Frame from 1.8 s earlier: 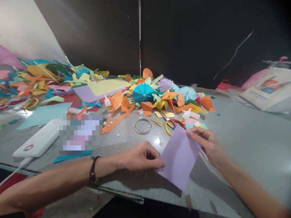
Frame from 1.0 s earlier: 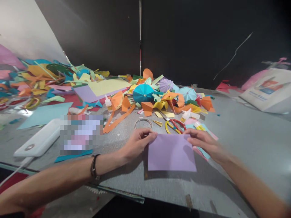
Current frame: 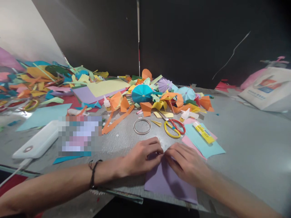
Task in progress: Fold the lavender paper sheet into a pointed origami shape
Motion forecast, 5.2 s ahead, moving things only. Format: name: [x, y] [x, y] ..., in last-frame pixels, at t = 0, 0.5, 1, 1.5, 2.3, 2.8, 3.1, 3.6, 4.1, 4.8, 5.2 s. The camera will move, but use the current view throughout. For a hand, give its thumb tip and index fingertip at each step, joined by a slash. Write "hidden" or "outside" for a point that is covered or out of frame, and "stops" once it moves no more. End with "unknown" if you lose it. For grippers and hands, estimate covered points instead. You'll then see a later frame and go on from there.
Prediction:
lavender paper sheet: [171, 180] [172, 187] [171, 181] [164, 166] [165, 163] [159, 184] [159, 188] [156, 188] [152, 182] [165, 169] [164, 168]
left hand: [162, 155]/[162, 158] [164, 161]/[163, 164] [162, 156]/[162, 160] [157, 145]/[155, 148] [161, 148]/[156, 147] [161, 161]/[159, 164] [166, 162]/[161, 166] [166, 165]/[162, 166] [163, 161]/[158, 163] [162, 154]/[157, 149] [161, 152]/[157, 148]
right hand: [168, 155]/[167, 159] [168, 161]/[170, 163] [175, 160]/[174, 161] [184, 151]/[185, 152] [175, 141]/[178, 145] [168, 158]/[168, 158] [169, 162]/[167, 161] [169, 164]/[169, 164] [177, 157]/[178, 156] [173, 146]/[175, 152] [174, 147]/[177, 153]

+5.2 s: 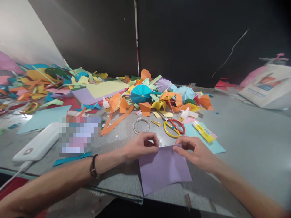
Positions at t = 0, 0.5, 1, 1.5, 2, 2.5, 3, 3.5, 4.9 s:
lavender paper sheet: [163, 168] [167, 168] [173, 158] [173, 158] [176, 158] [179, 156] [180, 148] [170, 148] [163, 147]
left hand: [160, 152]/[156, 148] [157, 152]/[155, 150] [157, 146]/[154, 144] [156, 146]/[154, 144] [155, 145]/[152, 144] [154, 145]/[152, 143] [154, 129]/[153, 136] [161, 142]/[155, 147] [159, 133]/[157, 143]
right hand: [173, 146]/[177, 153] [175, 145]/[180, 151] [180, 139]/[185, 147] [180, 140]/[185, 147] [181, 139]/[186, 146] [185, 135]/[189, 143] [189, 131]/[193, 136] [175, 138]/[179, 141] [182, 149]/[172, 140]

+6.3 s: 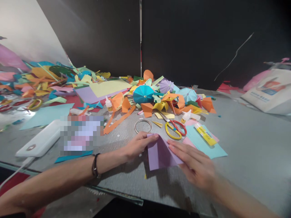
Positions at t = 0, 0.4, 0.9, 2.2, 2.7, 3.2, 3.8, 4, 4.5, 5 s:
lavender paper sheet: [163, 153] [162, 155] [162, 156] [171, 160] [171, 164] [163, 153] [168, 182] [166, 185] [177, 187] [179, 179]
left hand: [161, 135]/[154, 147] [158, 134]/[152, 140] [158, 133]/[155, 141] [162, 134]/[157, 142] [163, 137]/[157, 146] [164, 138]/[158, 147] [167, 147]/[162, 155] [166, 146]/[163, 155] [165, 144]/[162, 152] [165, 142]/[159, 153]
right hand: [181, 158]/[169, 148] [175, 165]/[160, 158] [178, 166]/[161, 159] outside/[160, 209] unknown

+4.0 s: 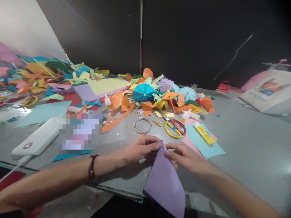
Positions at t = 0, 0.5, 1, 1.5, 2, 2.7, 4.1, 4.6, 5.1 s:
lavender paper sheet: [165, 183] [177, 185] [178, 177] [175, 178] [174, 177] [174, 179] [176, 182] [176, 185] [175, 187]
left hand: [166, 145]/[163, 153] [166, 143]/[162, 151] [166, 141]/[159, 151] [167, 146]/[161, 154] [167, 147]/[160, 156] [167, 148]/[160, 157] [166, 149]/[159, 156] [167, 150]/[161, 157] [168, 152]/[161, 160]
right hand: [163, 152]/[160, 156] [165, 152]/[160, 155] [164, 149]/[166, 159] [162, 153]/[164, 160] [161, 155]/[165, 161] [162, 158]/[166, 163] unknown

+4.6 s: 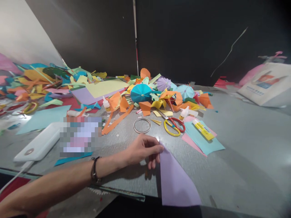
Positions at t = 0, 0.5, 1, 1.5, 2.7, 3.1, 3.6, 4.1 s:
lavender paper sheet: [176, 181] [175, 184] [170, 190] [168, 191] [169, 193] [169, 193] [176, 189] [176, 186]
left hand: [166, 148]/[160, 155] [167, 149]/[161, 158] [169, 160]/[164, 166] [170, 160]/[165, 166] [168, 169]/[160, 172] [168, 171]/[159, 173] [169, 164]/[161, 167] [169, 162]/[161, 166]

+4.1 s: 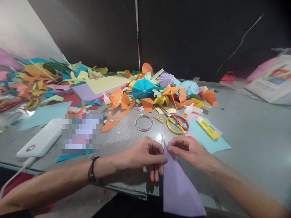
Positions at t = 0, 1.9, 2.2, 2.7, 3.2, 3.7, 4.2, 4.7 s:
lavender paper sheet: [180, 188] [183, 179] [182, 177] [179, 172] [180, 172] [182, 179] [180, 196] [177, 199]
left hand: [172, 162]/[164, 166] [171, 153]/[162, 161] [172, 152]/[163, 159] [172, 152]/[163, 161] [172, 153]/[164, 161] [172, 155]/[164, 165] [174, 172]/[164, 179] [175, 178]/[163, 186]

